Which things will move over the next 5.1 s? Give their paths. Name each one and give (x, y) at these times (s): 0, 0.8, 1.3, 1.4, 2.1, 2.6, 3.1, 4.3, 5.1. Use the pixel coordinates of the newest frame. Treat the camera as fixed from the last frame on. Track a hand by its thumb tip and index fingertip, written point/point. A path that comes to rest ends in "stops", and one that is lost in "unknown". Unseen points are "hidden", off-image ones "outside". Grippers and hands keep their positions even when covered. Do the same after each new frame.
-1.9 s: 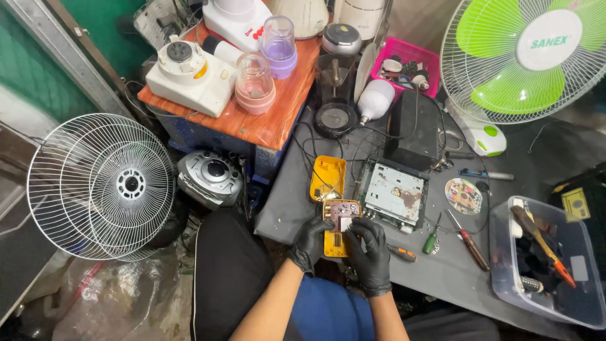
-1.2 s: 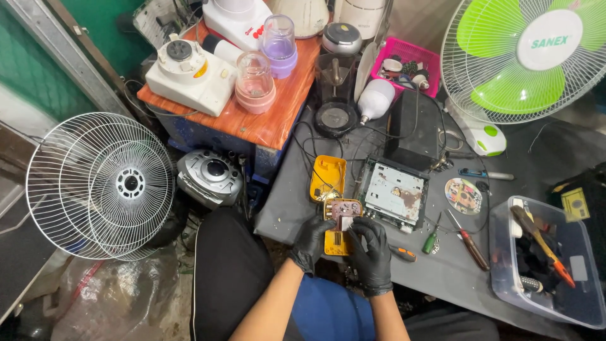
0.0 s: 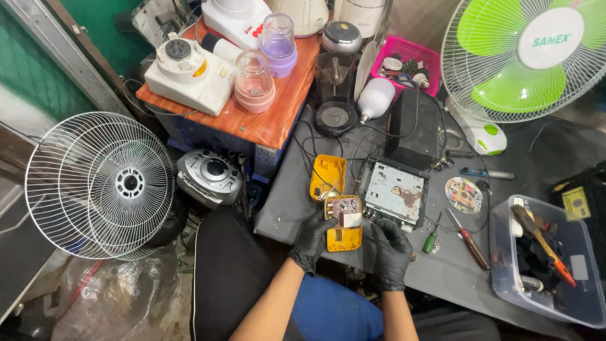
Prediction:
left hand: (336, 219)/(339, 207) (336, 220)/(340, 210) (336, 224)/(342, 207) (335, 223)/(342, 207) (332, 223)/(340, 208) (331, 220)/(340, 207) (331, 221)/(340, 207) (340, 232)/(341, 207) (337, 229)/(337, 204)
right hand: (375, 227)/(378, 222) (362, 228)/(360, 226) (360, 229)/(360, 226) (360, 229)/(360, 226) (362, 228)/(361, 226) (361, 227)/(361, 226) (361, 227)/(361, 226) (365, 228)/(364, 225) (375, 225)/(376, 223)

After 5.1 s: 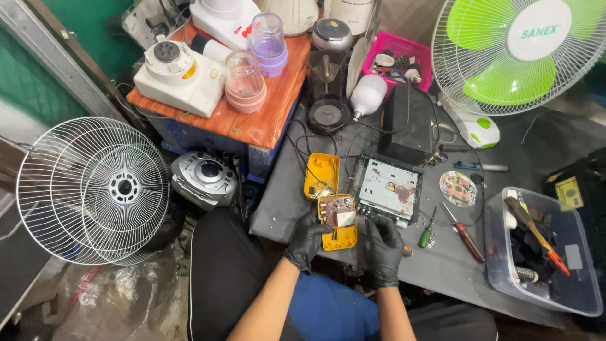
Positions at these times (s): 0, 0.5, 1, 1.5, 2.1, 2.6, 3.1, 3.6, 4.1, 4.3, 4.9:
orange and black handled screwdriver: (406, 250) (406, 250) (406, 250) (394, 242) (390, 239) (396, 227) (386, 221) (379, 221) (381, 221) (379, 220) (368, 214)
right hand: (371, 223)/(371, 221) (394, 227)/(394, 225) (387, 227)/(388, 224) (376, 238)/(383, 231) (380, 241)/(381, 233) (383, 226)/(383, 218) (376, 225)/(376, 221) (370, 225)/(367, 221) (373, 225)/(371, 219) (370, 224)/(368, 220) (362, 217)/(358, 214)

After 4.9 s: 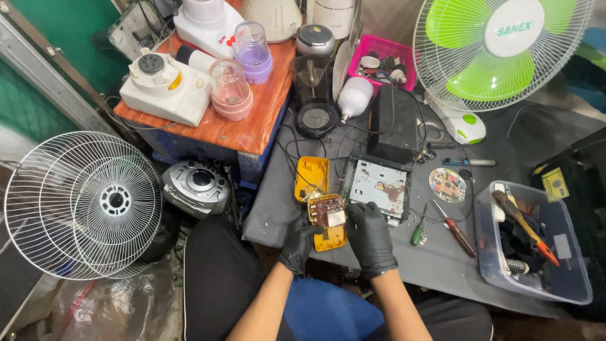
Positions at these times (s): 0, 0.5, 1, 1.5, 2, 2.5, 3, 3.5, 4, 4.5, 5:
right hand: (352, 217)/(348, 215) (349, 208)/(349, 209) (341, 212)/(341, 203) (356, 212)/(359, 212) (342, 216)/(347, 214) (343, 196)/(349, 190) (347, 203)/(348, 205) (347, 209)/(352, 206) (345, 213)/(353, 216) (355, 213)/(358, 211) (347, 207)/(354, 215)

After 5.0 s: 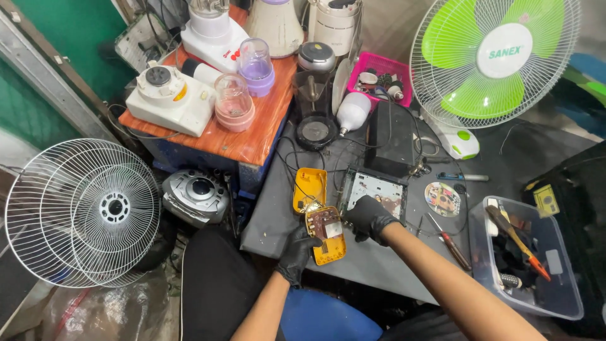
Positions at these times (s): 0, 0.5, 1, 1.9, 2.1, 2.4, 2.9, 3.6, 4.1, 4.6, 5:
orange and black handled screwdriver: (347, 223) (344, 222) (344, 216) (345, 221) (345, 222) (346, 224) (338, 221) (341, 218) (334, 217) (341, 218) (341, 218)
right hand: (343, 219)/(350, 226) (352, 224)/(359, 223) (342, 219)/(338, 214) (347, 223)/(348, 221) (340, 222)/(339, 216) (343, 223)/(349, 235) (351, 226)/(350, 226) (346, 223)/(346, 220) (330, 217)/(343, 221) (351, 225)/(353, 221) (345, 226)/(350, 222)

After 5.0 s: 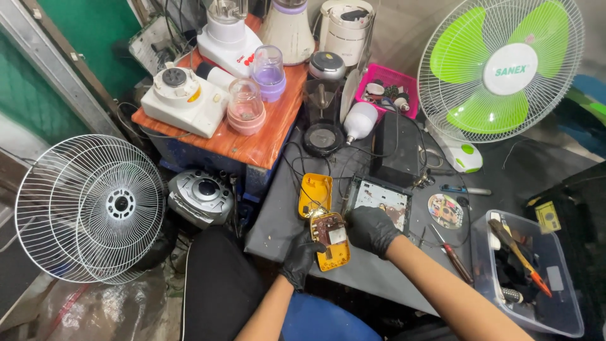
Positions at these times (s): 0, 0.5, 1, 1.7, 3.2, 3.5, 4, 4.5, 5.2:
right hand: (349, 232)/(354, 228) (348, 231)/(352, 231) (345, 230)/(348, 229) (358, 237)/(360, 235) (346, 228)/(349, 227) (351, 227)/(355, 230) (354, 228)/(352, 229) (347, 217)/(347, 216) (353, 232)/(358, 233)

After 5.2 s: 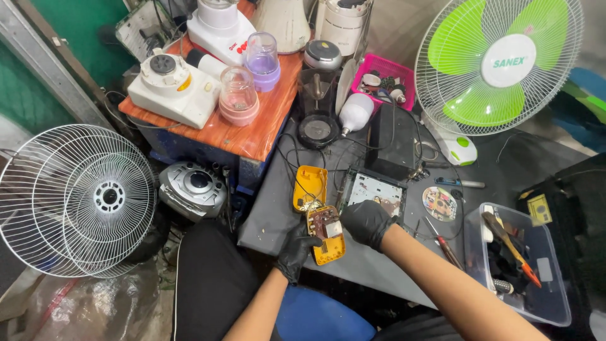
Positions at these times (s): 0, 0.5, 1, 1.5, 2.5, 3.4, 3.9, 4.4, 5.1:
right hand: (347, 225)/(353, 226) (341, 220)/(349, 232) (336, 225)/(343, 229) (342, 221)/(346, 230) (350, 227)/(354, 228) (347, 218)/(347, 222) (338, 206)/(343, 212) (346, 224)/(346, 225) (344, 219)/(350, 223)

